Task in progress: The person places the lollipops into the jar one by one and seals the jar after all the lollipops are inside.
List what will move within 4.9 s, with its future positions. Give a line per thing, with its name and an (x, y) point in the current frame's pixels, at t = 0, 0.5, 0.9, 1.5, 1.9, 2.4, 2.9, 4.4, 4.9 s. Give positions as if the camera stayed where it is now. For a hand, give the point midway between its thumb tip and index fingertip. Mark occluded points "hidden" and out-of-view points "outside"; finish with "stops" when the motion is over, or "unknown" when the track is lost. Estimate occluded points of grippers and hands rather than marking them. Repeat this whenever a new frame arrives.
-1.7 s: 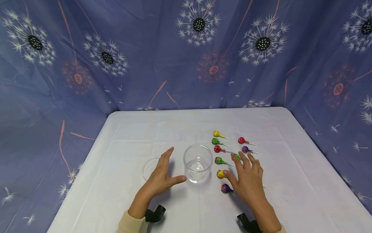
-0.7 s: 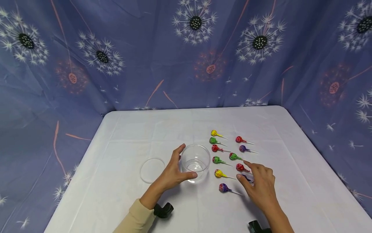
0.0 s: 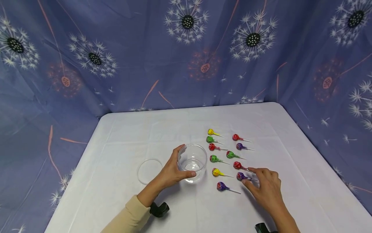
purple lollipop: (242, 177) (242, 177) (242, 177) (242, 177) (242, 177) (244, 176) (234, 165) (188, 157) (184, 162)
right hand: (250, 176) (255, 180) (257, 182) (258, 182) (258, 181) (259, 176) (250, 165) (197, 153) (189, 157)

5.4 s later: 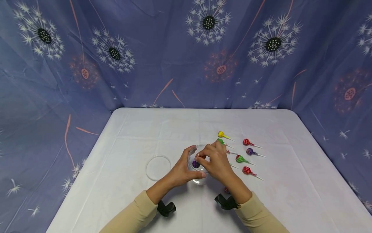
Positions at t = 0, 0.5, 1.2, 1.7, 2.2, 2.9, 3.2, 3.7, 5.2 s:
purple lollipop: (196, 164) (197, 165) (202, 169) stops
right hand: (200, 159) (200, 160) (202, 157) (219, 155) (241, 159) (260, 169) (260, 173) (263, 176) (261, 173)

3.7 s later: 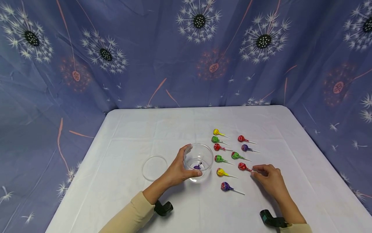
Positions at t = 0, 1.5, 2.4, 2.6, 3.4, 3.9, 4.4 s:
red lollipop: (244, 167) (242, 165) (218, 152) (210, 150) (197, 157) (196, 159) (196, 164)
right hand: (258, 172) (255, 168) (231, 152) (224, 150) (204, 152) (200, 154) (199, 153)

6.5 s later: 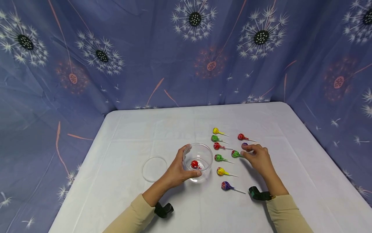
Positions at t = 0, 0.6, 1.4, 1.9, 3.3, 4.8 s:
green lollipop: (237, 154) (237, 154) (237, 154) (234, 150) (194, 154) (189, 164)
right hand: (247, 150) (247, 156) (247, 156) (245, 151) (203, 153) (194, 158)

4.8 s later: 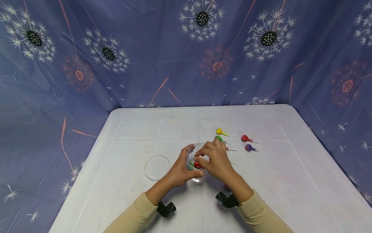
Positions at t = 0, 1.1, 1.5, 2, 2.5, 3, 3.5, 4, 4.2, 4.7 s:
purple lollipop: (250, 148) (250, 148) (250, 148) (250, 148) (250, 148) (250, 148) (248, 148) (236, 144) (232, 143) (220, 143)
right hand: (198, 158) (234, 142) (251, 141) (258, 146) (261, 150) (261, 151) (259, 150) (246, 145) (243, 143) (231, 144)

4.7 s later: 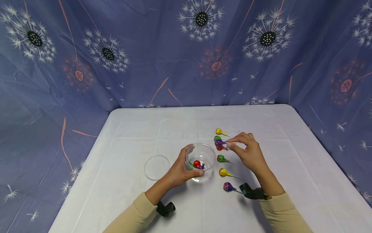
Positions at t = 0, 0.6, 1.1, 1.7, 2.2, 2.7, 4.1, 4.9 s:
purple lollipop: (220, 143) (207, 152) (200, 155) (200, 156) (208, 164) stops
right hand: (231, 143) (211, 149) (202, 152) (203, 153) (203, 151) (214, 144) (255, 136) (255, 141)

